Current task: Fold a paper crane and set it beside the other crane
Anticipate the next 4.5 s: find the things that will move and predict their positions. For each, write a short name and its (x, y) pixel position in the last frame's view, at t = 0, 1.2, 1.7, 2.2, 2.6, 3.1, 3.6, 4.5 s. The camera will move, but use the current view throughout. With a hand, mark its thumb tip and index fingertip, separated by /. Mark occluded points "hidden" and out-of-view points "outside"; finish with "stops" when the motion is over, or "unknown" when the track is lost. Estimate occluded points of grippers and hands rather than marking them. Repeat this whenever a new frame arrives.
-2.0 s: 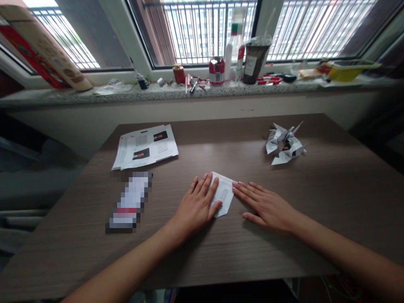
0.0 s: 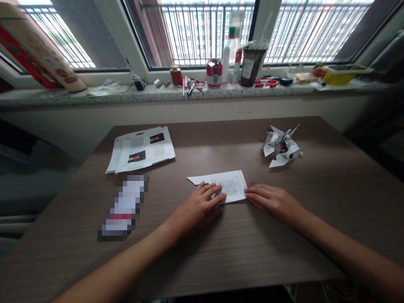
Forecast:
left hand: (220, 209)/(227, 197) (217, 212)/(225, 202) (216, 211)/(221, 204) (216, 213)/(224, 201) (216, 214)/(225, 203) (214, 219)/(224, 206) (212, 212)/(223, 204) (215, 216)/(225, 205)
right hand: (253, 201)/(244, 199) (231, 178)/(228, 176) (224, 175)/(224, 174) stops

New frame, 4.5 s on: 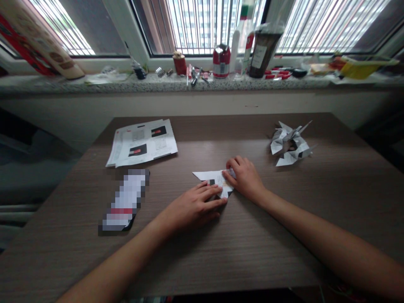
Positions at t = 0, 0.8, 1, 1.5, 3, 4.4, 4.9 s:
right hand: (225, 171)/(228, 170) (225, 171)/(228, 170) (225, 171)/(228, 170) (225, 171)/(228, 170) (244, 205)/(233, 186) (245, 206)/(235, 185) (251, 189)/(244, 169)

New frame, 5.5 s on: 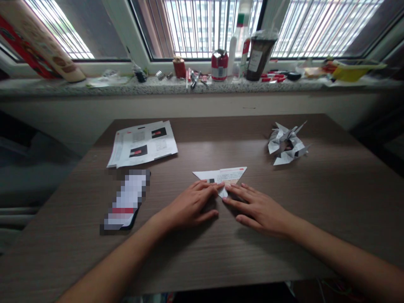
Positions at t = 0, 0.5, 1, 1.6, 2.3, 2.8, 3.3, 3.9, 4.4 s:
white printed origami paper: (222, 178) (222, 179) (219, 176) (220, 177) (228, 176) stops
left hand: (215, 213)/(225, 186) (218, 214)/(227, 191) (220, 210)/(227, 190) (219, 209)/(227, 193) (218, 194)/(220, 178) (227, 196)/(226, 174) (223, 193)/(228, 175) (223, 193)/(228, 178) (223, 188)/(226, 182)
right hand: (237, 219)/(223, 200) (239, 218)/(225, 201) (236, 201)/(226, 179) (243, 205)/(236, 178) (243, 209)/(230, 189) (243, 198)/(231, 185) (245, 189)/(236, 181) (244, 185)/(239, 184) (244, 181)/(241, 181)

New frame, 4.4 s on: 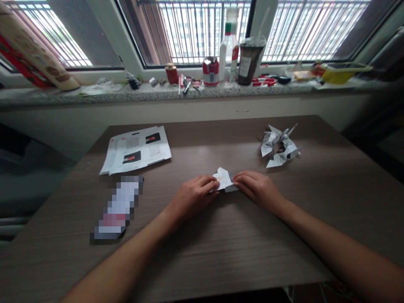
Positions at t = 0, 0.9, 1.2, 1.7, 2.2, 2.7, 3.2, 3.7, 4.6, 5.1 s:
white printed origami paper: (223, 181) (219, 173) (213, 181) (212, 185) (210, 188) (213, 183) (215, 185) (218, 189) (220, 186) (223, 189)
left hand: (216, 192)/(219, 187) (211, 182)/(215, 174) (213, 185)/(217, 174) (212, 181)/(216, 175) (211, 183)/(214, 178) (207, 184)/(211, 182) (209, 188)/(216, 185) (207, 186)/(213, 184) (205, 181)/(210, 181) (207, 183)/(212, 182)
right hand: (236, 186)/(234, 185) (231, 183)/(226, 169) (222, 188)/(215, 175) (222, 188)/(214, 176) (221, 191)/(211, 177) (228, 191)/(221, 187) (232, 192)/(226, 195) (235, 190)/(227, 188) (237, 184)/(230, 186) (240, 181)/(237, 175)

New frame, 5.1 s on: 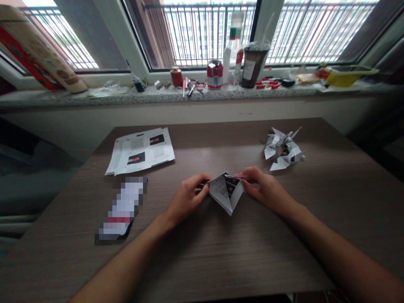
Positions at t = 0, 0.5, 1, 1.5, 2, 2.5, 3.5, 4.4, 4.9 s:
white printed origami paper: (227, 191) (226, 191) (226, 191) (230, 191) (234, 187) (234, 188) (234, 183) stops
left hand: (211, 185)/(215, 184) (211, 191)/(219, 186) (209, 198)/(221, 189) (221, 209)/(231, 191) (225, 215)/(229, 191) (223, 214)/(231, 194) (223, 210)/(229, 194) (218, 197)/(222, 189) (216, 192)/(218, 191)
right hand: (243, 184)/(240, 178) (245, 189)/(233, 186) (244, 195)/(233, 191) (236, 194)/(228, 181) (230, 195)/(224, 178) (229, 196)/(229, 170) (231, 198)/(228, 174) (235, 196)/(231, 172) (238, 208)/(228, 183)

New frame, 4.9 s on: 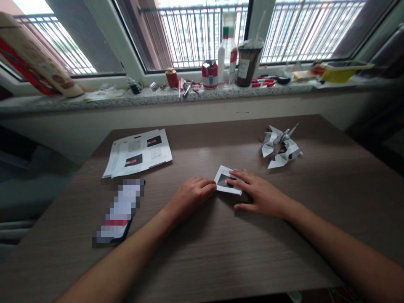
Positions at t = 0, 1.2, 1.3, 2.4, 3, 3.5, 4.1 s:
white printed origami paper: (229, 181) (229, 183) (229, 183) (223, 182) (219, 183) (217, 187) (219, 188)
left hand: (214, 191)/(216, 190) (215, 194)/(222, 187) (219, 201)/(227, 190) (218, 203)/(223, 188) (217, 197)/(217, 181) (218, 205)/(221, 188) (219, 205)/(223, 188)
right hand: (237, 207)/(226, 182) (241, 178)/(237, 174) (241, 178)/(237, 174) (236, 193)/(228, 185) (231, 206)/(220, 198) (237, 195)/(228, 191) (237, 194)/(229, 192)

